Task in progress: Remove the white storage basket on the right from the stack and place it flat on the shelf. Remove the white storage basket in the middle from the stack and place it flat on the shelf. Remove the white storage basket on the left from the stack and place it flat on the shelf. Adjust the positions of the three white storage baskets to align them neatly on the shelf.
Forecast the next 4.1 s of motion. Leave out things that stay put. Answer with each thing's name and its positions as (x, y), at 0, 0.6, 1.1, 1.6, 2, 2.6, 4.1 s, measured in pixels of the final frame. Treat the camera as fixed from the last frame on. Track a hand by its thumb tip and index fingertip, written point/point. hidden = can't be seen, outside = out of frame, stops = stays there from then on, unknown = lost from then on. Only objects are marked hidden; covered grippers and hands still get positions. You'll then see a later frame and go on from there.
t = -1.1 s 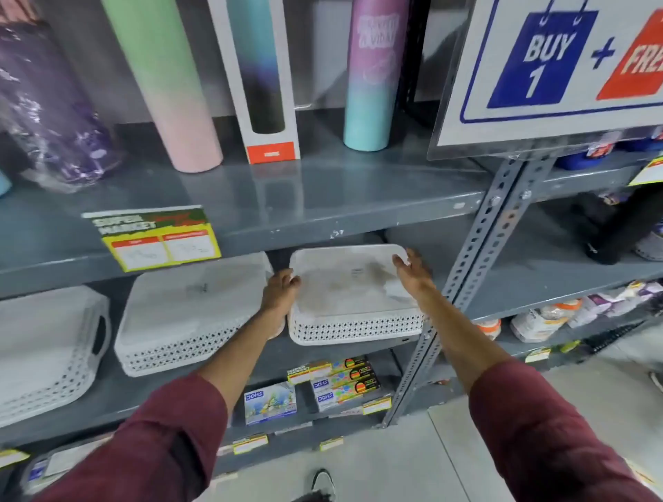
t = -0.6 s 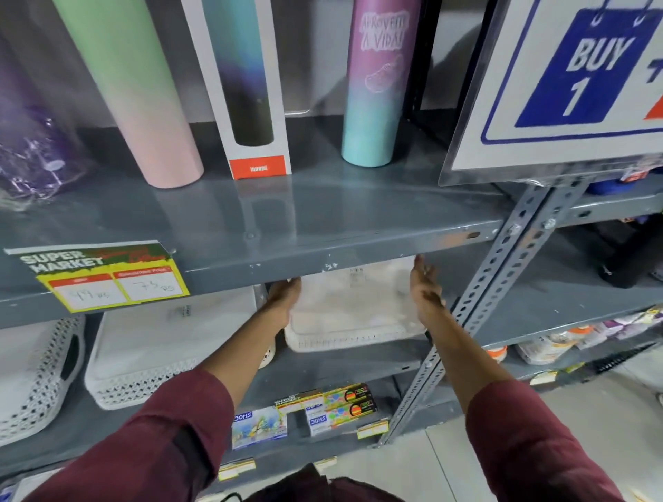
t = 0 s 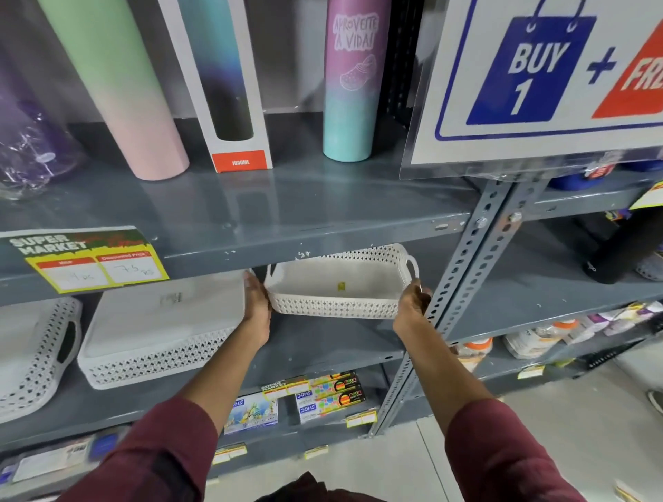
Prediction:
white perforated storage basket: (342, 285) (362, 288) stops
white perforated storage basket: (33, 355) (33, 355) (33, 355) (33, 355) (33, 355) outside outside
left hand: (248, 274)/(268, 275) (156, 288)/(162, 293) (75, 304)/(94, 310) (44, 319)/(87, 324) outside outside (72, 312)/(56, 308)
right hand: (440, 293)/(421, 285) (270, 292)/(271, 280) (228, 304)/(244, 278) (243, 292)/(235, 289) (103, 321)/(109, 295) outside/(34, 325) (227, 297)/(270, 278)

